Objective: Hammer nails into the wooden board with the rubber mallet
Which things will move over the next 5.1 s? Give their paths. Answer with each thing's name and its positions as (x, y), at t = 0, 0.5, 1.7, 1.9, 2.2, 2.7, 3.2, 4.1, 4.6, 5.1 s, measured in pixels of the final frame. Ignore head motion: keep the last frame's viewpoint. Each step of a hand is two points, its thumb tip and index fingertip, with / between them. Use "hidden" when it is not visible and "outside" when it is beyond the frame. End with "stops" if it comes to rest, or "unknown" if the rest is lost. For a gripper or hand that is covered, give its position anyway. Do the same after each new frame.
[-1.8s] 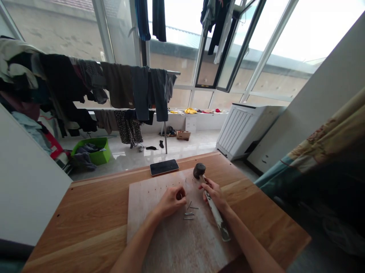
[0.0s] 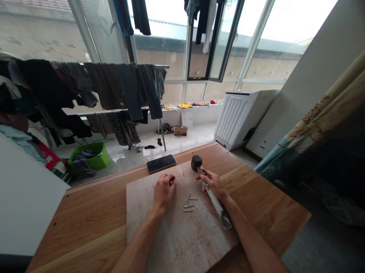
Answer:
rubber mallet with white handle: (209, 192) (209, 192) (210, 193) (204, 191) (204, 195) (201, 199) (200, 200) (203, 195) (203, 197) (199, 198)
metal nail: (189, 197) (189, 197) (189, 197) (189, 197) (189, 197) (189, 197) (189, 197) (189, 188) (179, 181) (172, 174)
left hand: (174, 181)/(177, 180) (174, 179)/(177, 178) (177, 176)/(179, 175) (178, 176)/(180, 176) (178, 175)/(178, 176) (178, 175)/(179, 177) (177, 176)/(179, 177) (190, 188)/(188, 188) (178, 184)/(178, 185) (175, 174)/(173, 173)
right hand: (200, 174)/(197, 172) (199, 174)/(197, 171) (200, 173)/(197, 169) (192, 175)/(193, 176) (193, 180)/(193, 179) (190, 184)/(187, 182) (188, 186)/(185, 182) (194, 178)/(192, 176) (192, 180)/(192, 179) (188, 181)/(184, 176)

